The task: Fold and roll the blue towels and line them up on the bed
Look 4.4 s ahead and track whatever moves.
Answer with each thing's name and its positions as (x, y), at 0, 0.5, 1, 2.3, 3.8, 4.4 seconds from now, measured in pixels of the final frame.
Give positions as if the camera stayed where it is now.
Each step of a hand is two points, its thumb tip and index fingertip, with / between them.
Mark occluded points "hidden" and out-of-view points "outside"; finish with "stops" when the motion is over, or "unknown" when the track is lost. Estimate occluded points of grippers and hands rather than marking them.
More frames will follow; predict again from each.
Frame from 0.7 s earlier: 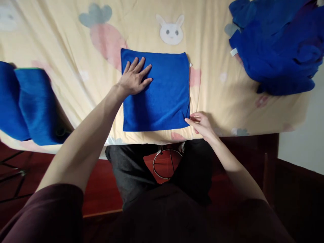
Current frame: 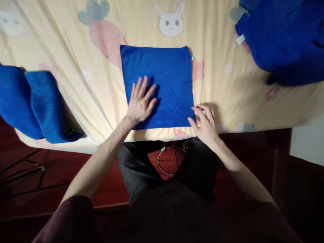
blue towel: (158, 86) (157, 88) (154, 92) (158, 89) (160, 104) (160, 116)
left hand: (156, 101)/(156, 86) (132, 135)/(142, 127) (143, 118)/(147, 105) (154, 99)/(150, 83) (130, 131)/(131, 128) (132, 143)/(137, 139)
right hand: (188, 120)/(185, 111) (193, 128)/(185, 129) (168, 117)/(164, 109) (159, 95)/(161, 80) (192, 124)/(193, 126) (195, 135)/(193, 130)

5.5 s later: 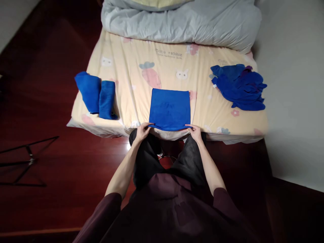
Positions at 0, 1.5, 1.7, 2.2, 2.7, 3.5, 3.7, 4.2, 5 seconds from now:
blue towel: (170, 109) (169, 112) (170, 112) (170, 112) (170, 112) (170, 116) stops
left hand: (151, 126)/(153, 124) (150, 122)/(149, 124) (149, 122)/(147, 122) (154, 132)/(158, 123) (151, 130)/(156, 122) (150, 134)/(156, 129) (149, 133)/(155, 128) (148, 125)/(148, 127) (149, 125)/(147, 128)
right hand: (188, 128)/(185, 126) (190, 122)/(189, 124) (190, 122)/(190, 123) (183, 131)/(180, 125) (190, 128)/(184, 123) (191, 132)/(185, 128) (190, 132)/(185, 129) (190, 126)/(190, 126) (190, 125)/(191, 127)

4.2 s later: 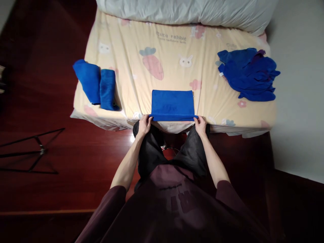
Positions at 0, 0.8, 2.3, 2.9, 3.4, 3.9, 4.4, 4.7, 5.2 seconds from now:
left hand: (151, 117)/(151, 119) (152, 116)/(150, 120) (159, 123)/(162, 114) (154, 121)/(160, 112) (152, 123)/(159, 116) (151, 120)/(153, 116) (150, 116)/(151, 118) stops
right hand: (194, 117)/(194, 118) (194, 116)/(195, 118) (185, 123)/(185, 115) (191, 120)/(186, 113) (192, 122)/(186, 116) (194, 121)/(191, 116) (194, 115)/(194, 118) stops

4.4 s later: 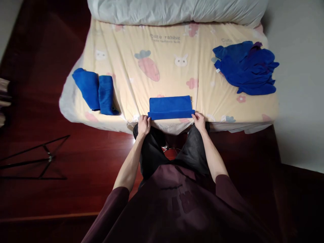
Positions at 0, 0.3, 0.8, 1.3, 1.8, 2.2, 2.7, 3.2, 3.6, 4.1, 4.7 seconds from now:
left hand: (149, 118)/(150, 119) (149, 118)/(149, 120) (149, 117)/(149, 120) (149, 118)/(148, 116) (158, 124)/(162, 115) (159, 119)/(163, 110) (164, 115)/(171, 109) (158, 113)/(159, 108) (153, 103)/(150, 103) stops
right hand: (192, 114)/(193, 117) (193, 113)/(192, 115) (193, 113)/(193, 115) (197, 113)/(194, 112) (185, 121)/(181, 115) (180, 118)/(180, 108) (183, 115)/(174, 110) (184, 112)/(183, 107) (186, 104)/(189, 106) stops

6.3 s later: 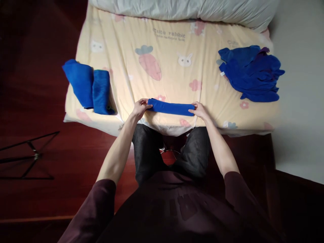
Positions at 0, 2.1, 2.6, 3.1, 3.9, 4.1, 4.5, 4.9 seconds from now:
blue towel: (171, 108) (93, 76) (95, 77) (102, 75) (110, 73) (112, 80) stops
left hand: (152, 106)/(148, 101) (81, 57)/(78, 51) (85, 60)/(79, 53) (34, 54)/outside (127, 93)/(126, 87) (146, 121)/(149, 112) unknown

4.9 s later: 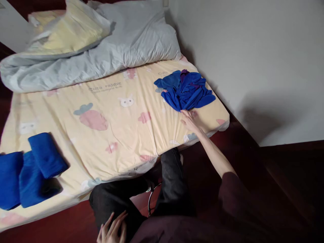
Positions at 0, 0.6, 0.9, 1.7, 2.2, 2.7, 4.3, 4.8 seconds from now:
blue towel: (186, 101) (162, 157) (164, 163) (126, 229) (131, 229) (134, 229) outside outside
left hand: (124, 223)/(128, 214) (149, 185)/(144, 178) (150, 192)/(150, 187) outside/(111, 236) outside (124, 237)/(131, 226) unknown
right hand: (182, 120)/(180, 112) (144, 201)/(134, 188) (157, 200)/(148, 192) outside outside outside (154, 204)/(153, 204) (167, 168)/(167, 161)

